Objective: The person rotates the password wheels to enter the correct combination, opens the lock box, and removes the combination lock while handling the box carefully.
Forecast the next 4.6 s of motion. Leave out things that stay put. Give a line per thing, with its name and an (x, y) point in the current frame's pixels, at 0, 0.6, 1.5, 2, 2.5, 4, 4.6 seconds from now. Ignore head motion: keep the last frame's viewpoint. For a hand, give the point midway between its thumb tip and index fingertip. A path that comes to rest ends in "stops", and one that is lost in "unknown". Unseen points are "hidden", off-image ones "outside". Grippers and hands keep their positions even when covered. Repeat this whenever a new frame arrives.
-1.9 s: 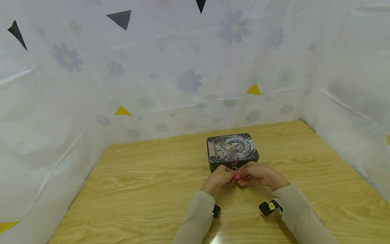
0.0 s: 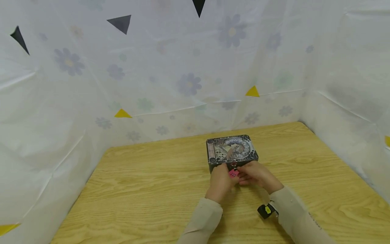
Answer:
right hand: (239, 172) (239, 172) (240, 174) (240, 174) (241, 173) (247, 169) (240, 168)

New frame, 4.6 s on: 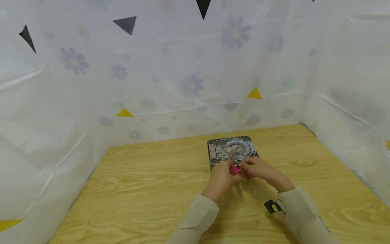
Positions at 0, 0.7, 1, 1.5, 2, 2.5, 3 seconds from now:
small pink combination padlock: (235, 170) (223, 167) (218, 170) (205, 177) (201, 182) stops
left hand: (240, 174) (227, 171) (219, 173) (204, 177) (198, 183) stops
right hand: (241, 169) (229, 168) (224, 170) (210, 177) (204, 183) stops

